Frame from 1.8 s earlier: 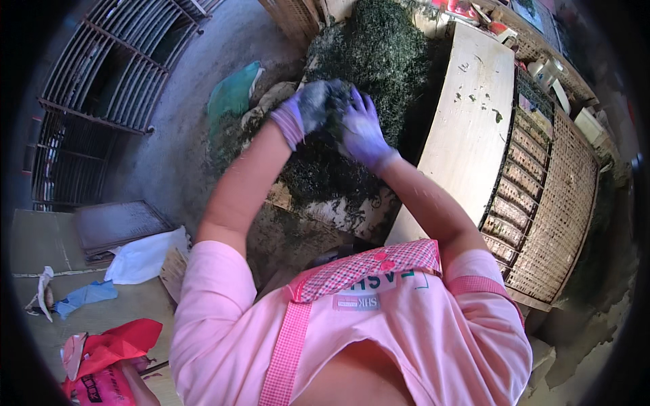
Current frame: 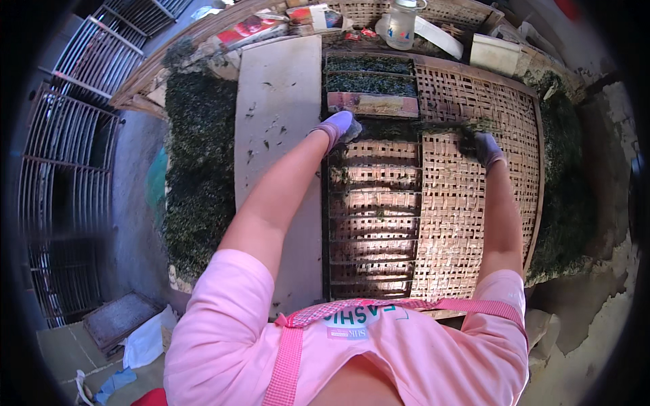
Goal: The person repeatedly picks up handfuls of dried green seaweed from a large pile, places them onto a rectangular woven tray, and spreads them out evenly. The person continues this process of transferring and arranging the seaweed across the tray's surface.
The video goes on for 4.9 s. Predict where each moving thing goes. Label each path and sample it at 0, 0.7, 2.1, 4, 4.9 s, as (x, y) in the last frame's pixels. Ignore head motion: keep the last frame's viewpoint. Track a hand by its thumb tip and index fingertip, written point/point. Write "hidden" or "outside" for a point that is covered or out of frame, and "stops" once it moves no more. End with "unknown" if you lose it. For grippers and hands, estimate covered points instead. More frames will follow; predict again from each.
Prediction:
handful of green seaweed: (406, 130) (373, 129) (370, 126) (370, 126) (378, 130)
left hand: (359, 119)/(364, 130) (348, 139)/(345, 119) (243, 112)/(235, 107) (349, 101)/(365, 90) (342, 163)/(348, 136)
right hand: (469, 127)/(470, 122) (407, 124)/(418, 128) (394, 132)/(393, 127) (377, 112)/(374, 104) (368, 147)/(363, 131)

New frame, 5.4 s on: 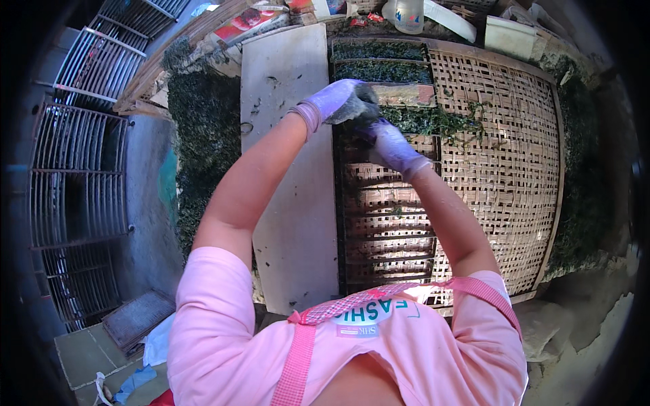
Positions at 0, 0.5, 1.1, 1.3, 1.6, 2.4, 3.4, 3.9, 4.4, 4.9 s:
flat reddish wooden block: (396, 94) (396, 94) (396, 94) (396, 94) (396, 94) (376, 93) (377, 124) stops
handful of green seaweed: (391, 119) (404, 123) (397, 120) (389, 117) (389, 121) (378, 117) (372, 96) stops
pile of green seaweed: (206, 142) (206, 142) (206, 142) (206, 142) (206, 142) (206, 142) (206, 142) (206, 142) (198, 219) (158, 225)
left hand: (368, 110)/(371, 103) (415, 129)/(422, 110) (375, 121)/(378, 100) (383, 134)/(399, 117) (345, 116)/(344, 102) (357, 148)/(369, 132) (317, 251)/(308, 235) (269, 287)/(265, 276) (224, 293)/(217, 284) (220, 256)/(201, 236)
right hand: (368, 143)/(355, 125) (406, 142)/(413, 130) (394, 141)/(411, 127) (394, 143)/(401, 127) (429, 123)/(436, 106) (380, 104)/(372, 94) (356, 190)/(366, 181) (226, 229)/(226, 201) (186, 215)/(180, 202) (84, 220)/(77, 204)

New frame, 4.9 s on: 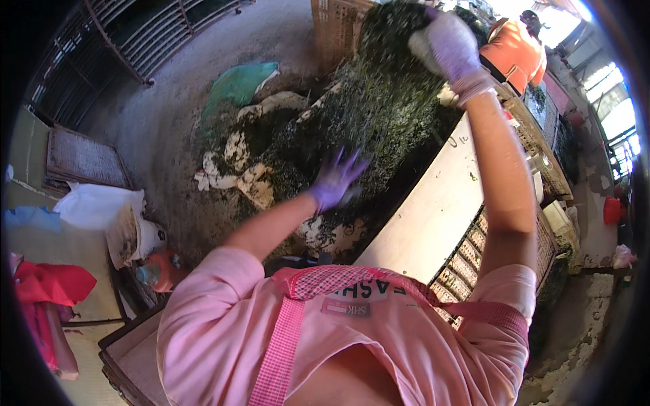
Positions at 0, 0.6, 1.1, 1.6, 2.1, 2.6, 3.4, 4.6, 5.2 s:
handful of green seaweed: hidden hidden hidden hidden hidden (332, 132) (329, 9) (480, 202) (487, 218)
pile of green seaweed: (371, 117) (366, 135) (360, 128) (350, 125) (343, 142) (356, 139) (359, 125) stops
left hand: (357, 192)/(361, 161) (340, 143)/(349, 146) (322, 88)/(340, 95) (318, 57)/(338, 61) (307, 127)/(321, 126) (331, 120)/(346, 122) outside (478, 175)/(477, 176) (472, 199)/(476, 185)
right hand: (418, 38)/(416, 20) (387, 115)/(393, 105) (333, 178)/(342, 158) (347, 140)/(347, 138) (360, 104)/(356, 88) (344, 201)/(338, 175) (329, 196)/(328, 173) (501, 214)/(497, 210) (508, 252)/(510, 246)

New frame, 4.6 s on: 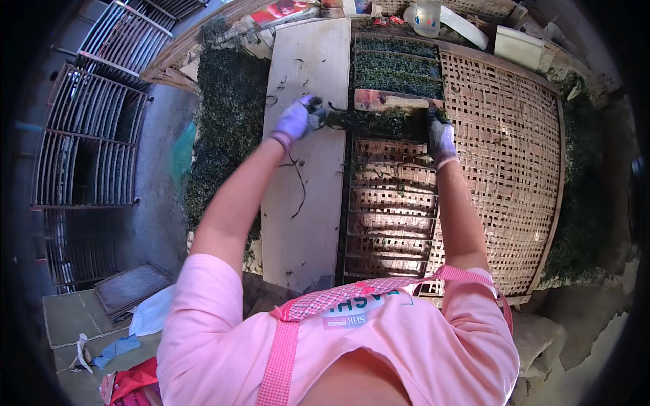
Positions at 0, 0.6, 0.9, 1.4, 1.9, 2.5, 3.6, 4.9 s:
handful of green seaweed: (378, 123) (410, 131) (399, 129) (387, 128) (391, 125) (414, 137) (414, 138) (411, 131)
left hand: (334, 102)/(339, 102) (366, 127)/(360, 107) (365, 135)/(355, 111) (310, 110)/(307, 97) (268, 152)/(257, 144) (284, 118)/(274, 104) (267, 71)/(258, 69) (245, 134)/(251, 131)
right hand: (432, 112)/(427, 110) (481, 155)/(480, 145) (437, 161)/(439, 152) (420, 127)/(416, 118) (401, 121)/(401, 121) (426, 130)/(422, 126) (430, 133)/(424, 131) (409, 131)/(410, 128)

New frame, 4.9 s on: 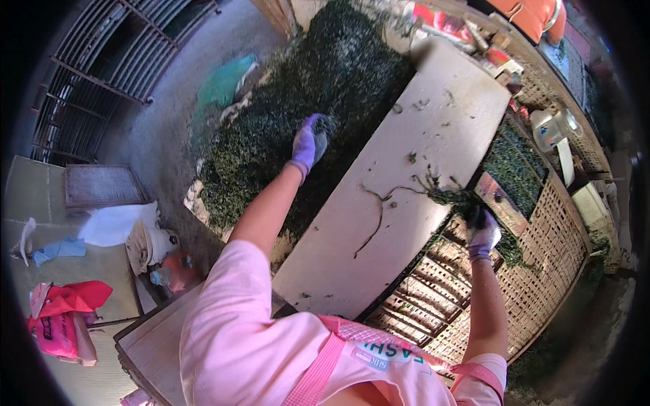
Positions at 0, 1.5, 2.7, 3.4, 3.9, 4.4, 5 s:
flat reddish wooden block: (502, 204) (502, 204) (502, 204) (502, 204) (493, 191) (474, 207) (482, 217)
handful of green seaweed: (473, 211) (484, 221) (486, 220) (481, 213) (480, 215) hidden hidden
left hand: (316, 119)/(324, 119) (449, 185)/(450, 170) (480, 232)/(491, 227) (460, 201)/(467, 184) (462, 205)/(465, 181) (437, 235)/(446, 216) (320, 295)/(330, 279)
right hand: (470, 210)/(472, 206) (452, 222)/(448, 200) (465, 242)/(481, 232) (494, 216)/(497, 206) (503, 218)/(510, 205) (491, 220)/(492, 214) (295, 129)/(306, 115)

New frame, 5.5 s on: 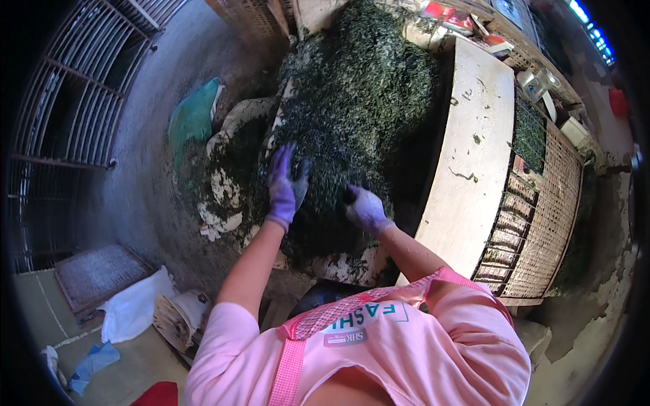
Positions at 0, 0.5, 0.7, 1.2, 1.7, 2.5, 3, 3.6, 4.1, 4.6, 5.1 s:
pile of green seaweed: (350, 127) (339, 124) (342, 124) (343, 135) (349, 134) (359, 129) (341, 139) (358, 111) (357, 136) (346, 154) (340, 163)
left hand: (308, 162)/(293, 143) (302, 145)/(296, 142) (375, 38)/(361, 16) (368, 144)/(375, 129) (357, 138)/(361, 121) (389, 86)/(395, 87) (334, 116)/(331, 117) (361, 101)/(371, 102) (378, 84)/(390, 90) (381, 109)/(387, 117) (328, 163)/(314, 145)
right hand: (341, 202)/(346, 191) (371, 162)/(384, 151) (375, 167)/(388, 153) (374, 161)/(384, 150) (372, 137)/(374, 122) (401, 71)/(408, 65) (393, 136)/(379, 144) (429, 75)/(437, 67) (405, 80)/(406, 77) (392, 112)/(383, 111) (354, 211)/(373, 198)

